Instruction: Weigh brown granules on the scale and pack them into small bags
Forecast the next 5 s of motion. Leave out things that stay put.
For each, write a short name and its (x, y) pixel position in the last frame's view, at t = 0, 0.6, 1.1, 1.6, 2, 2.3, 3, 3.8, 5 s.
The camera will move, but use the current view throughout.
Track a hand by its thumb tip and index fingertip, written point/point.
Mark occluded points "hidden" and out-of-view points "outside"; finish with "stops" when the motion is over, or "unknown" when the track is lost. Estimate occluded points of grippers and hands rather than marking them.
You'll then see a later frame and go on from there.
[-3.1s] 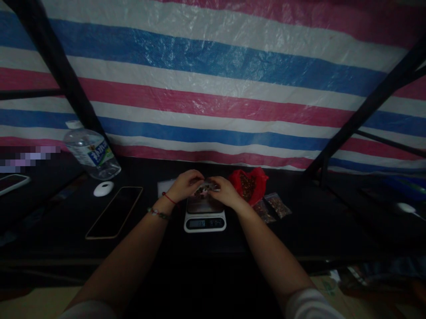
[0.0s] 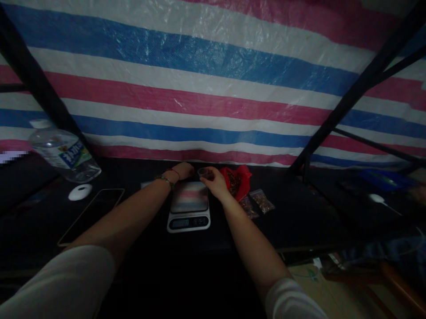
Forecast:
small clear plastic cup: (206, 174) (204, 176) (203, 175) (198, 188) (192, 192) (192, 192) (192, 192) (192, 192) (188, 189)
small clear zip bag: hidden hidden (163, 188) (163, 188) (162, 188) (164, 186) (158, 187) (148, 189) (148, 189)
right hand: (201, 178)/(203, 171) (198, 181)/(201, 172) (199, 182)/(201, 169) (195, 193)/(191, 180) (207, 176)/(206, 171) unknown

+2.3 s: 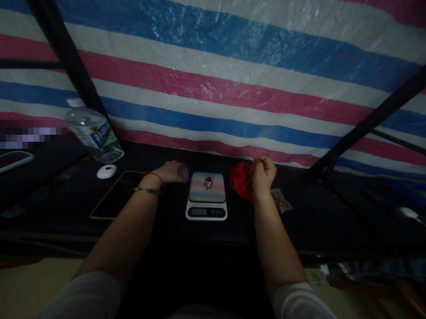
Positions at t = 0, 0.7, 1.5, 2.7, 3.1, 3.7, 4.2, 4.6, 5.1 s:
small clear zip bag: (182, 174) (179, 174) (172, 175) (172, 175) (172, 175) (172, 175) (185, 173) (185, 167) (199, 165)
left hand: (187, 182)/(186, 167) (200, 172)/(198, 162) (207, 183)/(209, 169) (210, 187)/(206, 183) (210, 187)/(210, 182) (193, 167)/(195, 162) (190, 181)/(190, 166) (190, 173)/(189, 158) (205, 174)/(203, 151)

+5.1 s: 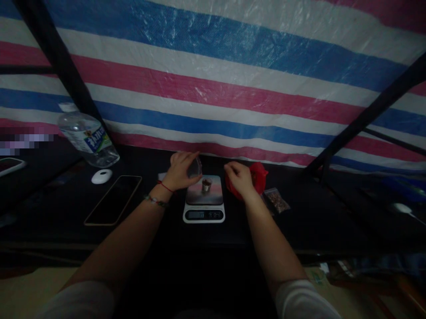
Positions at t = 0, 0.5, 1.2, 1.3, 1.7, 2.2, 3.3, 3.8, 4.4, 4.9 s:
small clear zip bag: (195, 167) (203, 172) (198, 169) (197, 169) (195, 166) (197, 166) hidden (194, 163) (210, 162) (213, 163)
left hand: (201, 176)/(200, 153) (211, 182)/(216, 166) (198, 175)/(201, 175) (197, 172)/(198, 173) (195, 171)/(194, 175) (192, 170)/(192, 175) unknown
right hand: (227, 166)/(225, 169) (211, 175)/(212, 178) (220, 170)/(217, 172) (220, 170)/(216, 173) (204, 189)/(202, 182) (204, 189)/(202, 182) (225, 174)/(221, 172) (225, 175)/(219, 175) (212, 166)/(210, 163) (212, 169)/(208, 169)

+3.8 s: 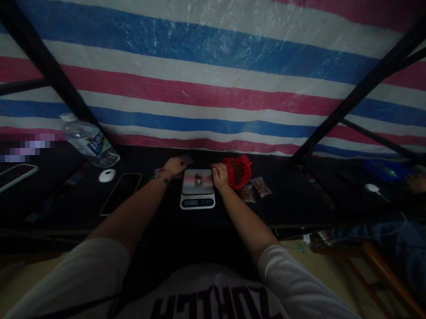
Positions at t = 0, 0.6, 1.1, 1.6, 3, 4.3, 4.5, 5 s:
small clear plastic cup: (198, 179) (198, 179) (198, 179) (198, 179) (198, 179) (209, 162) (207, 163) (207, 166)
small clear zip bag: (186, 159) (198, 162) (201, 163) (199, 170) (200, 169) (184, 160) stops
left hand: (187, 165)/(186, 169) (197, 159)/(198, 159) (199, 167)/(200, 167) (199, 167)/(199, 167) (199, 172)/(203, 159) (190, 160)/(187, 156) stops
right hand: (214, 169)/(210, 169) (202, 161)/(201, 159) (202, 165)/(198, 165) (203, 166)/(202, 169) (199, 169)/(198, 166) (206, 165)/(209, 155) (204, 167)/(206, 156) (203, 169)/(203, 158)

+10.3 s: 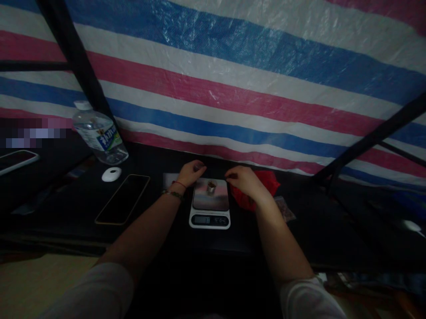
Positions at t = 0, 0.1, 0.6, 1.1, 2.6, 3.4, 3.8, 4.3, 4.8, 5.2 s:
small clear plastic cup: (211, 188) (211, 188) (211, 188) (211, 188) (225, 175) (220, 174) (224, 180) (215, 188) stops
small clear zip bag: (198, 167) (198, 167) (199, 168) (199, 167) (209, 174) (210, 175) (199, 166) (192, 161) stops
left hand: (205, 168)/(204, 166) (205, 168)/(204, 166) (206, 168)/(204, 166) (206, 169)/(204, 167) (213, 181)/(213, 171) (218, 181)/(215, 170) (208, 169)/(203, 160) (199, 163)/(194, 156) stops
right hand: (229, 179)/(224, 178) (219, 181)/(213, 181) (212, 185)/(208, 183) (234, 175)/(225, 172) (222, 179)/(224, 168) (223, 179)/(223, 167) (222, 185)/(219, 168) (250, 169)/(245, 170) (245, 193)/(241, 184) (242, 188)/(237, 184)

